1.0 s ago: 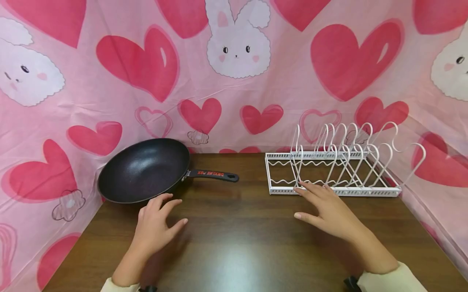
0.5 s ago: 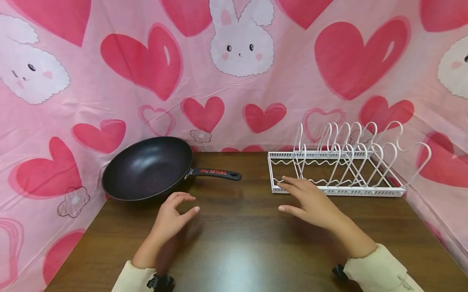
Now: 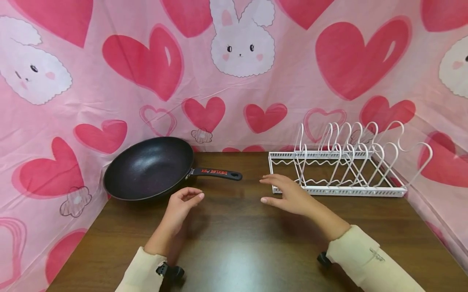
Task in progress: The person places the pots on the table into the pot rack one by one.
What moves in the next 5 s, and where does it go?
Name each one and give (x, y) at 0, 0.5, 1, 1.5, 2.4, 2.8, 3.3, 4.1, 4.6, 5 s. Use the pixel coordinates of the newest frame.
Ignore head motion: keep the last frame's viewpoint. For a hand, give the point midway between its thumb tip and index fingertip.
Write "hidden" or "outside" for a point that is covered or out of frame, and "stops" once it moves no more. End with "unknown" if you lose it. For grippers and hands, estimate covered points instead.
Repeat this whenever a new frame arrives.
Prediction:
black wok with handle: (151, 169) (151, 169) (152, 169) (155, 165) (158, 164) (154, 166) (150, 155) (164, 119) (191, 103) (218, 99)
left hand: (201, 195) (203, 179) (205, 171) (202, 184) (201, 198) (200, 203) (201, 202) (212, 192) (226, 191) (232, 194)
right hand: (261, 192) (242, 176) (232, 176) (225, 199) (215, 220) (216, 226) (216, 230) (220, 226) (230, 223) (230, 226)

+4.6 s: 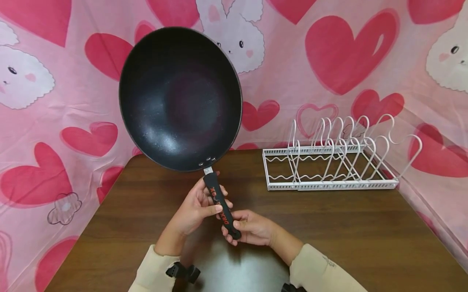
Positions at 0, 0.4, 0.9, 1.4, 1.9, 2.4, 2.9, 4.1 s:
black wok with handle: (181, 101) (209, 97) (227, 96) (249, 96) (284, 90) (327, 84) (343, 95) (315, 130)
left hand: (221, 190) (226, 194) (241, 192) (256, 195) (281, 194) (304, 191) (318, 193) (302, 205)
right hand: (225, 223) (226, 226) (236, 226) (256, 228) (278, 228) (296, 223) (307, 223) (293, 237)

